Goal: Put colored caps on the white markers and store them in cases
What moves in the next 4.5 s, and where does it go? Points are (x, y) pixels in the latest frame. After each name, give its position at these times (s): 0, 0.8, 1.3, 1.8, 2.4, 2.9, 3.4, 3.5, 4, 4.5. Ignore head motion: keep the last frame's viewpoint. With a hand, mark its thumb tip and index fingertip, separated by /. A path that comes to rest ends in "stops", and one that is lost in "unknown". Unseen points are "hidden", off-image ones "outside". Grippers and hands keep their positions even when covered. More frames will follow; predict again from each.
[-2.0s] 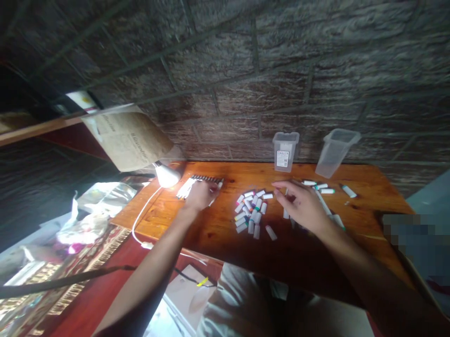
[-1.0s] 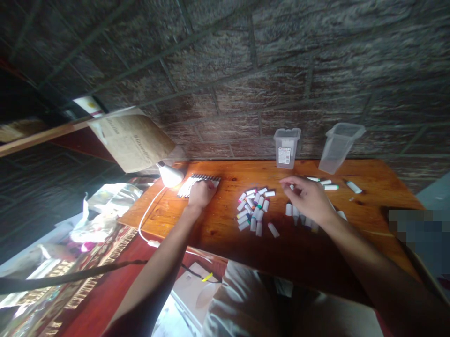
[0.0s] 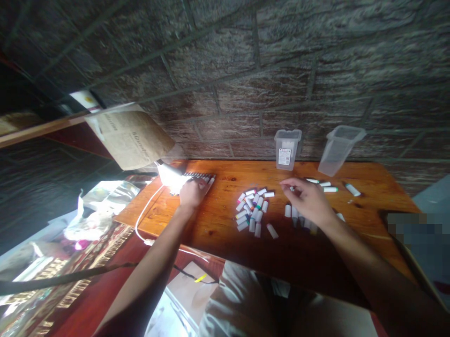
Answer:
white marker: hidden (295, 205) (291, 204) (287, 181) (257, 185) (218, 184) (212, 184) (211, 184) (211, 185) hidden
left hand: (210, 182)/(205, 187) (217, 181)/(216, 182) (232, 183)/(230, 188) (242, 175)/(247, 189) (262, 184)/(264, 192) (219, 181)/(218, 188) (212, 184)/(208, 186) (212, 184)/(207, 187) (212, 185)/(206, 187) (224, 178)/(220, 187)
right hand: (284, 188)/(280, 186) (299, 188)/(300, 193) (288, 198)/(294, 205) (288, 178)/(288, 181) (273, 197)/(262, 191) (278, 192)/(273, 189) (280, 190)/(276, 188) (280, 190)/(276, 188) (280, 191)/(276, 189) (297, 187)/(295, 188)

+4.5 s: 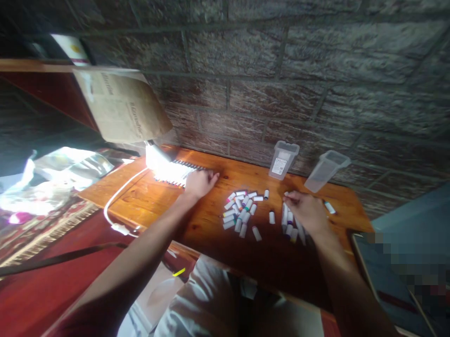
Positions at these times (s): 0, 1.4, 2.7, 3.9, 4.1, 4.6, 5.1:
white marker: (285, 214) (292, 199) (261, 184) (244, 173) (242, 173) (245, 176) (233, 177)
left hand: (219, 175)/(212, 183) (236, 174)/(231, 181) (260, 185)/(261, 183) (230, 183)/(226, 186) (238, 188)/(234, 190) (238, 169)/(239, 175) (237, 171)/(237, 172)
right hand: (286, 197)/(284, 198) (291, 186)/(292, 199) (279, 194)/(277, 178) (243, 172)/(246, 176) (240, 176)/(244, 174) (247, 178)/(246, 183) (259, 187)/(257, 189)

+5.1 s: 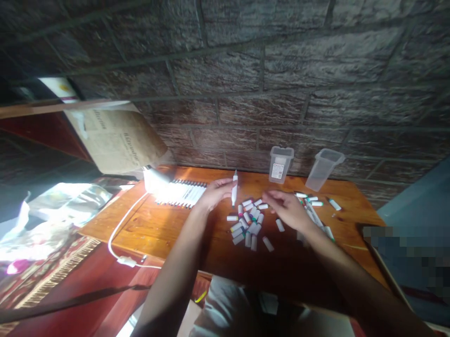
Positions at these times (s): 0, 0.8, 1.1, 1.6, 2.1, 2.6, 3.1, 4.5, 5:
white marker: (235, 189) (208, 201) (206, 200) (206, 198) stops
white marker: hidden (325, 215) (325, 215) (325, 215) (325, 215) (323, 199) (318, 191) (274, 198) (254, 193)
pile of marker caps: (247, 224) (247, 224) (247, 224) (247, 224) (247, 224) (247, 224) (252, 222) (271, 222) (271, 222)
left hand: (237, 182)/(237, 183) (208, 193)/(208, 196) (205, 198)/(203, 199) (211, 192)/(207, 195) (234, 185)/(230, 191) (235, 187)/(234, 188) (248, 250)/(253, 202) (265, 195)/(267, 196) (249, 189)/(248, 188)
right hand: (262, 196)/(260, 197) (277, 193)/(273, 201) (278, 193)/(274, 202) (308, 190)/(306, 193) (311, 212)/(319, 214) (308, 197)/(317, 205) (304, 189)/(311, 197) (273, 204)/(263, 203) (286, 193)/(280, 191)

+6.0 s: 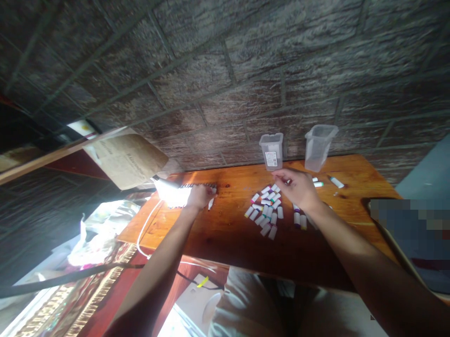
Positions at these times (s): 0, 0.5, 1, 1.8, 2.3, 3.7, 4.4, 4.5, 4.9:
white marker: (311, 207) (311, 207) (311, 207) (311, 203) (275, 180) (220, 197) (214, 193) stops
white marker: (307, 213) (307, 213) (307, 213) (307, 213) (307, 213) (307, 213) (307, 213) (307, 213) (314, 220)
left hand: (215, 195)/(212, 199) (213, 194)/(209, 194) (213, 196)/(209, 197) (217, 192)/(214, 196) (261, 177)/(267, 183) (224, 195)/(220, 195) (218, 192)/(213, 194) stops
right hand: (276, 178)/(271, 175) (282, 176)/(277, 174) (307, 195)/(312, 199) (301, 189)/(309, 195) (276, 181)/(265, 176) (276, 177)/(273, 176) (296, 181)/(300, 186) (296, 188)/(304, 193) (300, 207)/(309, 210)

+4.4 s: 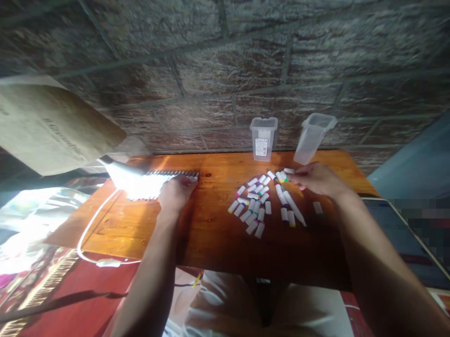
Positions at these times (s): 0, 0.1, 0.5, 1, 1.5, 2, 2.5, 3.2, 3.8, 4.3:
white marker: (295, 208) (295, 208) (304, 216) (313, 175) (247, 190) (235, 196) (200, 185) (199, 189) (199, 184) (200, 185)
left hand: (199, 182)/(193, 185) (198, 182)/(194, 184) (200, 181)/(195, 183) (214, 177)/(211, 179) (236, 192)/(243, 191) (234, 197)/(239, 190) (204, 185)/(204, 186) (198, 186)/(197, 191) stops
right hand: (289, 175)/(293, 181) (289, 183)/(296, 188) (292, 204)/(302, 207) (309, 161)/(318, 167) (251, 185)/(251, 185) (238, 192)/(239, 188) (253, 177)/(253, 181) (255, 173)/(255, 181) stops

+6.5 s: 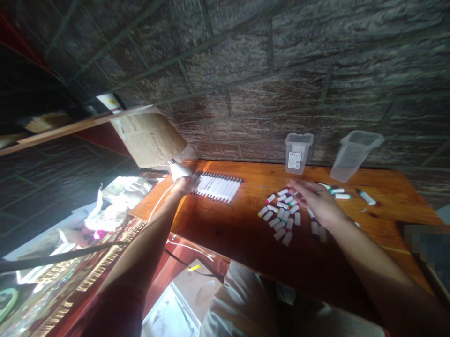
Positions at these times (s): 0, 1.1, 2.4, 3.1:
white marker: hidden (234, 191) (256, 196) (256, 195)
row of white markers: hidden (211, 187) (229, 190) (221, 190)
right hand: (290, 181)/(287, 186) (288, 181)/(288, 188) (288, 182)/(288, 189) (304, 172)/(302, 183)

